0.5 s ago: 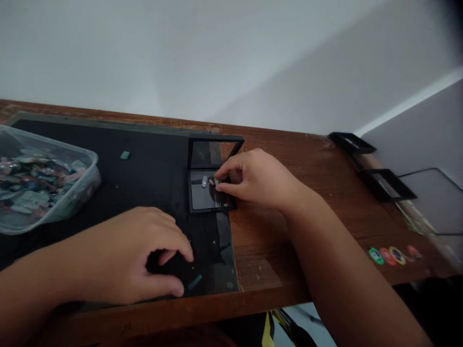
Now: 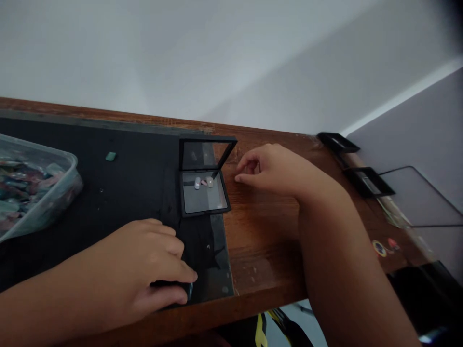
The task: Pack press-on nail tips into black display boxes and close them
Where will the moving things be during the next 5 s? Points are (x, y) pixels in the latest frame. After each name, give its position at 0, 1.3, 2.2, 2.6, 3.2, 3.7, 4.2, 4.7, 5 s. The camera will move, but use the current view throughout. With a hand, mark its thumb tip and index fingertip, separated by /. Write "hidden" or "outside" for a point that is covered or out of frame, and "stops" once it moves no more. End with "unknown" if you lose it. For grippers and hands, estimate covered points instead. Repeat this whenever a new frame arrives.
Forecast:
long teal nail tip: (191, 289) hidden hidden hidden hidden (169, 263) (176, 220) (185, 188) (189, 181)
left hand: (185, 290)/(192, 293) (177, 309)/(189, 315) (180, 290)/(176, 307) (177, 267)/(181, 284) (162, 264)/(172, 264) (163, 263)/(179, 261) (174, 226)/(174, 216) (188, 193)/(179, 185) (193, 184)/(182, 177)
right hand: (239, 179)/(238, 178) (226, 182)/(219, 183) (223, 184)/(216, 186) (224, 185)/(221, 189) (222, 190)/(219, 184) (222, 189)/(217, 185) (224, 188)/(220, 184) (223, 185)/(213, 182) (220, 185)/(211, 180)

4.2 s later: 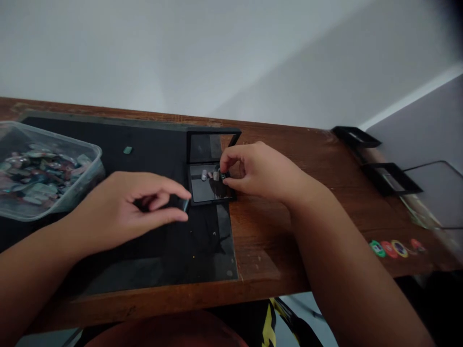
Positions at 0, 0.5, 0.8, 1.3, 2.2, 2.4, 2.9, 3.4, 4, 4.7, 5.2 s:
black display box with hinged lid: (211, 168) (211, 168) (211, 168) (209, 171) (203, 188) (191, 179) (196, 177) (201, 171) (199, 163) stops
long teal nail tip: (185, 205) (194, 179) (198, 172) (196, 174) (177, 175) stops
dark green jeweled nail tip: (223, 176) (218, 177) (217, 173) (213, 176) stops
silver-white nail tip: hidden hidden hidden hidden hidden hidden hidden hidden hidden (76, 173) (100, 143)
left hand: (184, 211)/(184, 202) (196, 183)/(188, 176) (201, 175)/(191, 170) (200, 180)/(192, 173) (174, 154)/(150, 154) (200, 192)/(180, 138) (195, 193)/(178, 140) (195, 199)/(179, 146) (125, 153)/(109, 151) (60, 171)/(64, 175) (93, 144)/(95, 147)
right hand: (231, 180)/(227, 176) (230, 177)/(221, 174) (227, 176)/(219, 171) (225, 143)/(239, 154) (215, 178)/(235, 176) (210, 195)/(224, 188) (207, 175)/(217, 170) (210, 146)/(219, 152) (229, 128)/(224, 146) (253, 119)/(235, 144) (234, 137)/(223, 153)

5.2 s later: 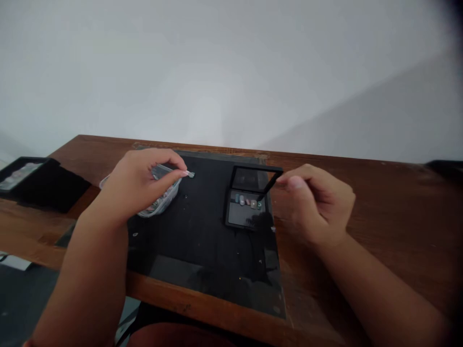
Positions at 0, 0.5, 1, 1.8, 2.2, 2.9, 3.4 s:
silver-white nail tip: (189, 173) (236, 202) (241, 199) (248, 218) (249, 224) (260, 203) (251, 205)
left hand: (186, 174)/(185, 175) (223, 197)/(230, 204) (234, 196)/(237, 199) (248, 217)/(243, 216) (250, 221)/(243, 222) (254, 226)/(252, 210) (245, 201)/(238, 216)
right hand: (291, 177)/(279, 189) (245, 217)/(250, 214) (246, 208)/(243, 208) (250, 239)/(240, 213) (251, 244)/(244, 224) (254, 215)/(256, 198) (245, 219)/(244, 199)

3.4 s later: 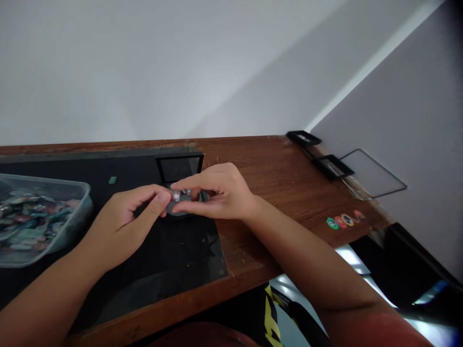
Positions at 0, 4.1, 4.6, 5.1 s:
long glossy pink nail tip: hidden hidden (166, 202) (184, 200)
left hand: (170, 194)/(170, 211) (43, 179)/(47, 176) (162, 198)/(163, 196) (183, 202)/(180, 210)

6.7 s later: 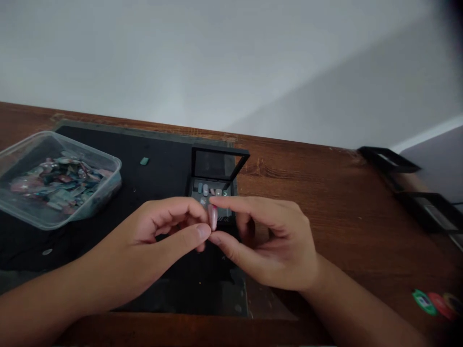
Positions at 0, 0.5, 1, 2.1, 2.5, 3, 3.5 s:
gold-brown nail tip: hidden hidden hidden hidden (182, 220) (194, 238) (203, 239)
right hand: (215, 228)/(208, 203) (212, 220)/(208, 206) (215, 210)/(213, 209) (213, 221)/(208, 213) (211, 235)/(194, 208) (216, 233)/(191, 230) (207, 246)/(202, 241)

